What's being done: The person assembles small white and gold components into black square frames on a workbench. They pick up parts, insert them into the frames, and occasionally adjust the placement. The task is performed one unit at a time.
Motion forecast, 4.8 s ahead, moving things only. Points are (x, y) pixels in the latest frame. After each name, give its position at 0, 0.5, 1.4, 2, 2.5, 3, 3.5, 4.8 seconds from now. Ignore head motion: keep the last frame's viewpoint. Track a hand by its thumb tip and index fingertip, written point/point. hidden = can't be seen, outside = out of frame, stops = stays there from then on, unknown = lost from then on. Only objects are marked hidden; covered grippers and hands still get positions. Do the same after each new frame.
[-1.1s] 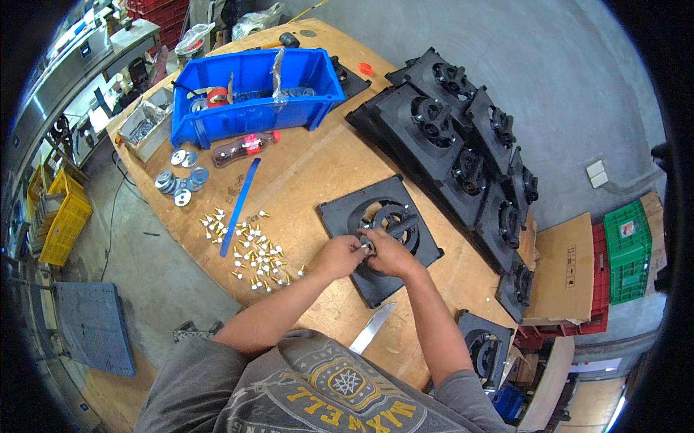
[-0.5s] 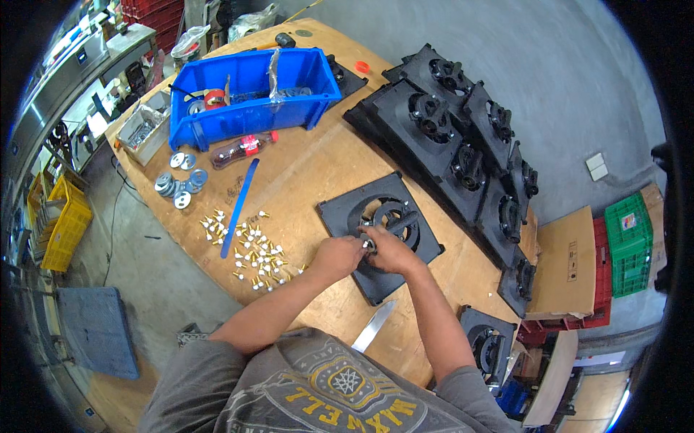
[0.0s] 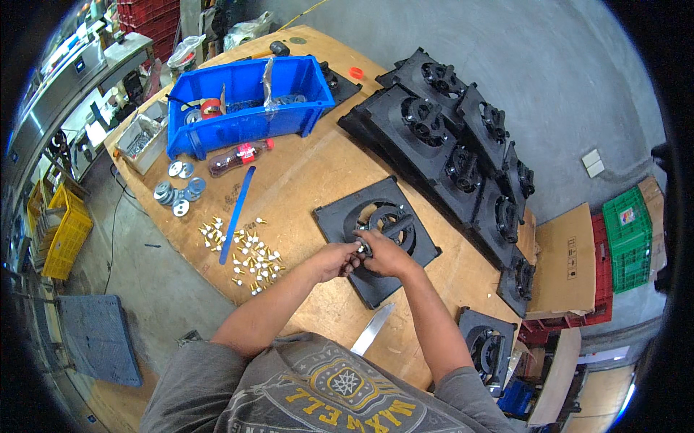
black square burner frame: (376, 238) (377, 238) (376, 239) (379, 232) (387, 246) (508, 357) (501, 361) (503, 368)
left hand: (360, 242)/(361, 258) (363, 247)/(352, 252) (361, 251)/(360, 263) (342, 233)/(338, 244) (291, 255)/(292, 255) (302, 271)/(304, 269) (330, 305)/(329, 298) (373, 314)/(376, 308)
right hand: (366, 260)/(357, 233) (367, 261)/(356, 232) (375, 250)/(386, 228) (374, 212)/(407, 221) (400, 237)/(419, 233) (509, 353)/(525, 329) (510, 362)/(521, 343) unknown

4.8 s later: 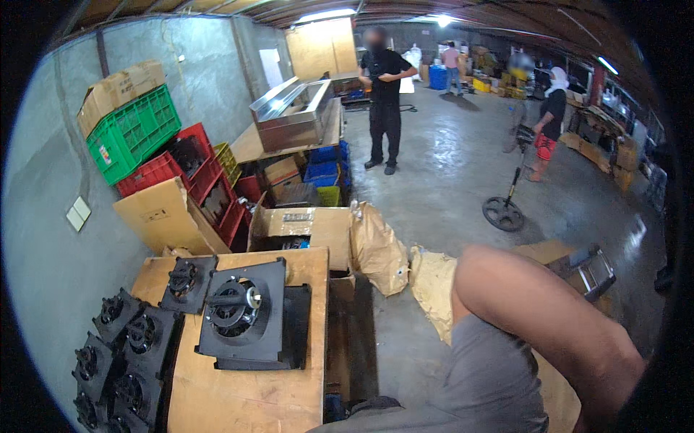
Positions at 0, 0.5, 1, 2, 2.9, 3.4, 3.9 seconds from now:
left hand: outside outside/(296, 430) outside outside outside outside (367, 372)/(362, 368)

